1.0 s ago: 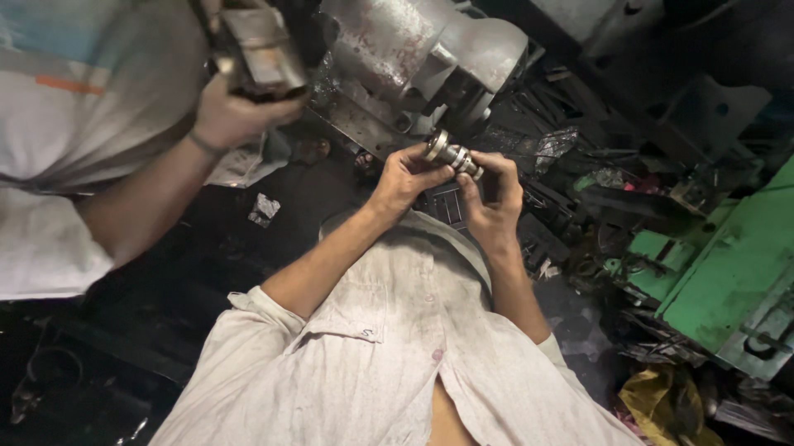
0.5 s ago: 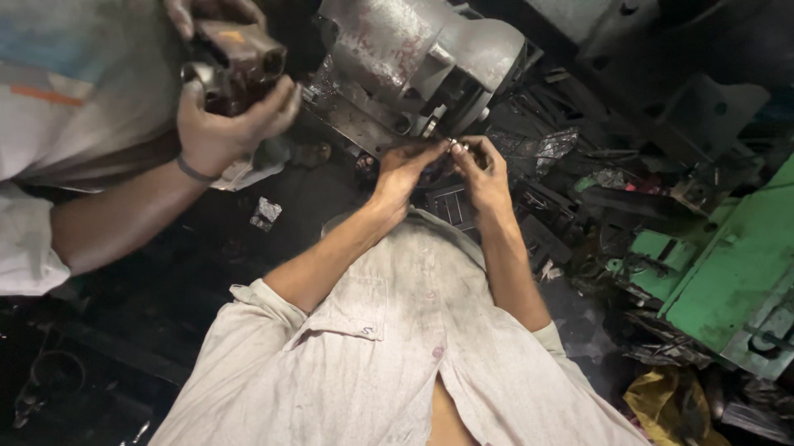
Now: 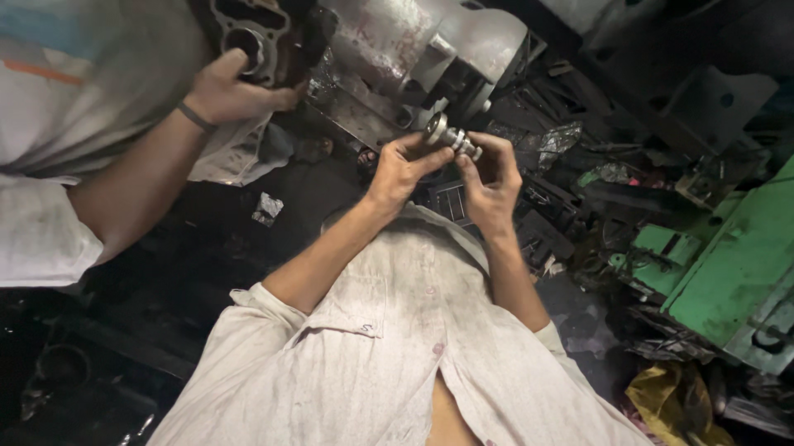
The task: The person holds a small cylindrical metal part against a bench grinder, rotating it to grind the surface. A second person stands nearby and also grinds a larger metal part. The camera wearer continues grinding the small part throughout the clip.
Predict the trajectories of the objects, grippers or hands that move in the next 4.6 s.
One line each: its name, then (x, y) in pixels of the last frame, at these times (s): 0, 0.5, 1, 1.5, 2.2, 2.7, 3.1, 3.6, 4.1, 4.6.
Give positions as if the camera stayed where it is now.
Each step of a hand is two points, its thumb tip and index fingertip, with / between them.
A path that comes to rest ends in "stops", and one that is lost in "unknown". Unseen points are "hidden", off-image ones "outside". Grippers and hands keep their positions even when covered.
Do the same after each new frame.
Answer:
left hand: (447, 155)/(452, 140) (445, 166)/(451, 155) (440, 139)/(443, 139) (443, 146)/(446, 142) (445, 154)/(448, 143) (443, 139)/(447, 137) (444, 146)/(448, 142) (442, 153)/(449, 145) (436, 137)/(443, 139) (440, 154)/(448, 147)
right hand: (459, 155)/(473, 136) (465, 164)/(469, 151) (457, 142)/(457, 136) (453, 150)/(460, 137) (452, 165)/(477, 144) (461, 138)/(464, 138) (458, 145)/(465, 138) (460, 158)/(470, 148) (453, 141)/(463, 140) (452, 163)/(473, 149)

